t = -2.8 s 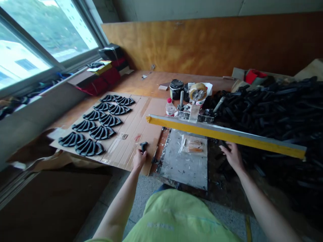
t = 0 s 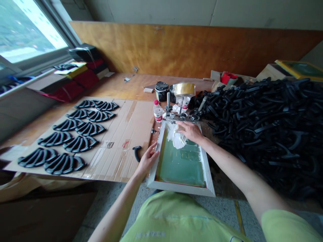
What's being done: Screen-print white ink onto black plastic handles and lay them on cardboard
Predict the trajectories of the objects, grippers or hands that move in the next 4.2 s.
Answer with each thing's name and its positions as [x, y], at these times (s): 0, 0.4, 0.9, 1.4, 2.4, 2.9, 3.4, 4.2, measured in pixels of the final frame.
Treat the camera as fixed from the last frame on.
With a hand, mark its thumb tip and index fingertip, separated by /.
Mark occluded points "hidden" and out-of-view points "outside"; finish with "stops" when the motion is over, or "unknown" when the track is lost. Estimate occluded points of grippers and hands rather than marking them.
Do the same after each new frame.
yellow-edged screen printing frame: [181, 159] [194, 126] [188, 127] [188, 127] [193, 127] [189, 140] [186, 146] [180, 157]
small ink-covered squeegee: [181, 126] [184, 114] [184, 114] [184, 114] [184, 114] [184, 114] [184, 114] [185, 138]
black plastic handle: hidden [184, 143] [154, 156] [133, 155] hidden hidden hidden [131, 155]
black plastic handle: hidden hidden hidden [210, 141] [180, 143] hidden hidden hidden
left hand: [159, 151]/[157, 144] [150, 120]/[158, 120] [153, 154]/[158, 162] [136, 148]/[135, 155] [149, 116]/[158, 123] [151, 126]/[158, 128] [152, 133]/[158, 135] [161, 152]/[159, 146]
right hand: [180, 132]/[177, 125] [200, 131]/[200, 128] [187, 152]/[186, 151] [208, 144]/[206, 140] [179, 147]/[175, 141] unknown

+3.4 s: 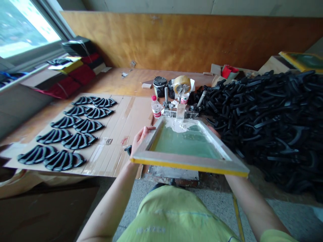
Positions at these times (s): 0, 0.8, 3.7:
yellow-edged screen printing frame: [184, 143] [178, 153] [182, 154]
small ink-covered squeegee: [181, 112] [182, 134] [187, 110]
left hand: [148, 129]/[154, 131] [159, 149]/[157, 143] [154, 142]/[156, 139]
right hand: [204, 131]/[201, 130] [184, 140]/[181, 142] [200, 124]/[199, 117]

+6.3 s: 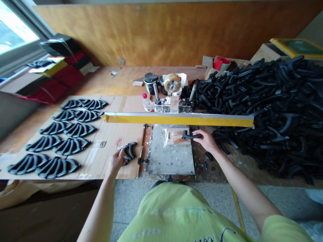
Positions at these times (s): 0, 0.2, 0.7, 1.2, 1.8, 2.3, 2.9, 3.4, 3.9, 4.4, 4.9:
yellow-edged screen printing frame: [177, 118] [177, 118] [173, 147] [172, 149] [172, 150] [179, 117] stops
small ink-covered squeegee: [175, 104] [175, 104] [175, 104] [170, 130] [172, 131] [174, 103] stops
black plastic handle: [120, 158] [111, 163] [111, 163] [111, 163] [111, 163] [111, 163] [111, 163] [111, 163] [111, 163] [111, 163] [111, 160]
black plastic handle: [192, 136] [175, 136] hidden hidden hidden [176, 136] [135, 161] [111, 167] stops
black plastic handle: hidden hidden hidden hidden hidden hidden hidden [212, 152] [180, 136] stops
left hand: [124, 150]/[125, 156] [129, 124]/[136, 125] [138, 134]/[147, 134] [151, 148]/[151, 143] [151, 148]/[150, 143] [130, 114]/[142, 114] [134, 159]/[140, 161] [114, 167]/[122, 172] unknown
right hand: [195, 138]/[193, 134] [180, 138]/[176, 136] unknown

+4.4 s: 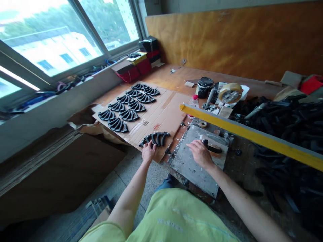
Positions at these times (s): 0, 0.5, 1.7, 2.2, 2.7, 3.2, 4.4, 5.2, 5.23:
yellow-edged screen printing frame: [237, 130] [237, 130] [237, 130] [237, 130] [237, 130] [237, 130] [206, 160] stops
small ink-covered squeegee: [225, 113] [225, 113] [225, 113] [225, 113] [225, 113] [225, 113] [225, 113] [213, 145] [213, 141]
black plastic handle: [164, 138] [166, 137] [166, 135] [174, 105] [174, 92] stops
black plastic handle: [159, 138] [160, 136] [160, 134] [169, 100] [170, 90] stops
black plastic handle: [154, 138] [155, 136] [155, 134] [167, 99] [167, 89] stops
black plastic handle: [150, 140] [149, 138] [149, 135] [163, 98] [164, 88] stops
black plastic handle: [144, 143] [144, 141] [144, 139] [161, 99] [161, 89] stops
left hand: [155, 144]/[152, 142] [155, 143]/[153, 143] [157, 138]/[153, 139] [166, 104]/[165, 103] [167, 92]/[166, 92] [163, 101]/[164, 100] [184, 145]/[184, 137] [185, 146]/[184, 140] [185, 146]/[184, 140]
right hand: [191, 148]/[186, 145] [160, 143]/[163, 142] [160, 143]/[160, 139] [167, 108]/[170, 106] [168, 95]/[170, 94] [164, 103]/[164, 100] [230, 134]/[234, 124] [212, 149]/[209, 151] [212, 148]/[209, 150]

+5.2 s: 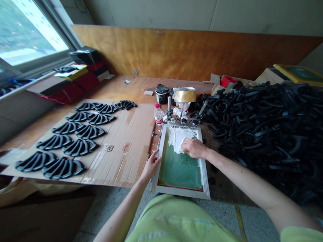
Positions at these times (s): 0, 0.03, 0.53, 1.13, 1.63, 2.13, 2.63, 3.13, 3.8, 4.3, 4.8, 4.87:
yellow-edged screen printing frame: [182, 161] [182, 161] [183, 163] [193, 134] [193, 134] [193, 134] [196, 134] [187, 155] [182, 160] [182, 162] [197, 131] [196, 135]
small ink-covered squeegee: [185, 145] [183, 143] [182, 128] [184, 118] [184, 118] [184, 118] [184, 118] [184, 118] [184, 148] [184, 143] [184, 121] [184, 121]
black plastic handle: hidden hidden hidden [181, 146] [166, 153] [142, 164] stops
black plastic handle: hidden hidden hidden hidden [226, 149] [217, 144] [186, 148] hidden hidden hidden [185, 148] [186, 148]
left hand: [162, 157]/[159, 151] [162, 157]/[159, 151] [159, 154]/[158, 147] [172, 148]/[176, 151] unknown
right hand: [185, 149]/[184, 152] [185, 148]/[183, 151] [182, 132]/[179, 124] [182, 154]/[181, 152] [225, 153]/[219, 150] [216, 145]/[217, 144] [189, 148]/[184, 147] [209, 136]/[204, 132] [187, 148]/[183, 150] [182, 144]/[179, 142] unknown

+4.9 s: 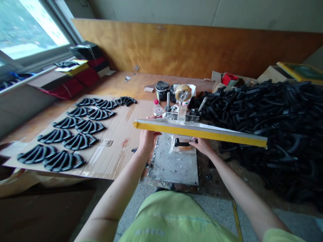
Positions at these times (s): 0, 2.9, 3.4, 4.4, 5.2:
yellow-edged screen printing frame: [193, 130] [185, 150] [180, 157] [188, 141] [194, 127]
small ink-covered squeegee: [182, 113] [182, 113] [180, 132] [183, 114] [183, 114]
black plastic handle: [183, 143] [127, 156] stops
left hand: [151, 120]/[156, 118] [152, 135]/[158, 137] [159, 152]/[157, 146] [149, 128]/[156, 128] [125, 160]/[131, 166]
right hand: [194, 139]/[193, 137] [203, 134]/[200, 131] [181, 134]/[179, 134] [202, 119]/[202, 116] [216, 165]/[211, 161]

